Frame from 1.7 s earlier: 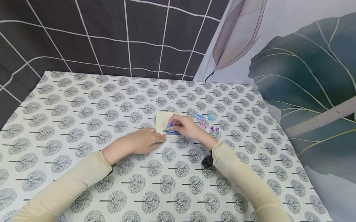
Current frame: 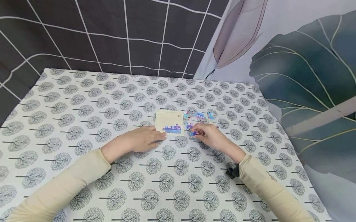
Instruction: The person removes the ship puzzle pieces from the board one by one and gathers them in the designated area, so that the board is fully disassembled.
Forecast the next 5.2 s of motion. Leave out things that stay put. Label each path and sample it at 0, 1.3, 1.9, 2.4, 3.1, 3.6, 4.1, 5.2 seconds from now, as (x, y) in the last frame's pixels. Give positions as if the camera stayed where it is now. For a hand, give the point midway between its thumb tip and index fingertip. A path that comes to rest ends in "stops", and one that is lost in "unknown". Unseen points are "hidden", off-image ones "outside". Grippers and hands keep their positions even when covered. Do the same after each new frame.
left hand: (164, 142) (164, 142) (165, 142) (165, 141) (172, 142) (177, 142) stops
right hand: (194, 136) (192, 135) (192, 136) (189, 134) (182, 123) (177, 123) (168, 123) (171, 130)

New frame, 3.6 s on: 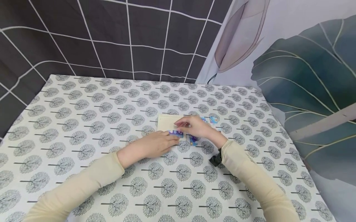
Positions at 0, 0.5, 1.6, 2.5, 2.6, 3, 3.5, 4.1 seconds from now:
blue and purple edge puzzle piece: (173, 133) (173, 133) (171, 132) (171, 133) (172, 133) (172, 129) (180, 130) (193, 129)
right hand: (179, 127) (170, 128) (172, 134) (173, 133) (173, 133) (175, 128) (184, 127) (197, 129)

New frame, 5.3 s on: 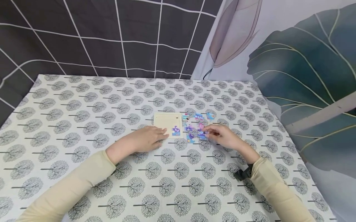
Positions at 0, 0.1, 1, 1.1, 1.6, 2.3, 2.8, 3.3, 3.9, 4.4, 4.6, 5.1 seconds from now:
right hand: (207, 135) (208, 135) (208, 139) (208, 139) (206, 140) (206, 140) (206, 137) (204, 133) (191, 128) (180, 128) (178, 129) (176, 130)

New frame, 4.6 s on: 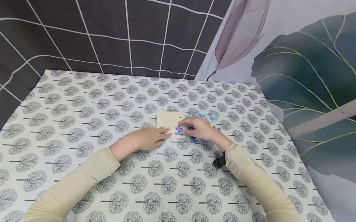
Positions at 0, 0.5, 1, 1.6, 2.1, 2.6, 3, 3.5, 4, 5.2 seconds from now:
blue and purple corner puzzle piece: (179, 130) (179, 130) (179, 130) (179, 129) (179, 129) (185, 130) (193, 126) (202, 124) (207, 128) (223, 137)
right hand: (182, 128) (179, 130) (180, 132) (180, 132) (179, 130) (186, 129) (194, 127) (203, 124) (208, 128) (225, 137)

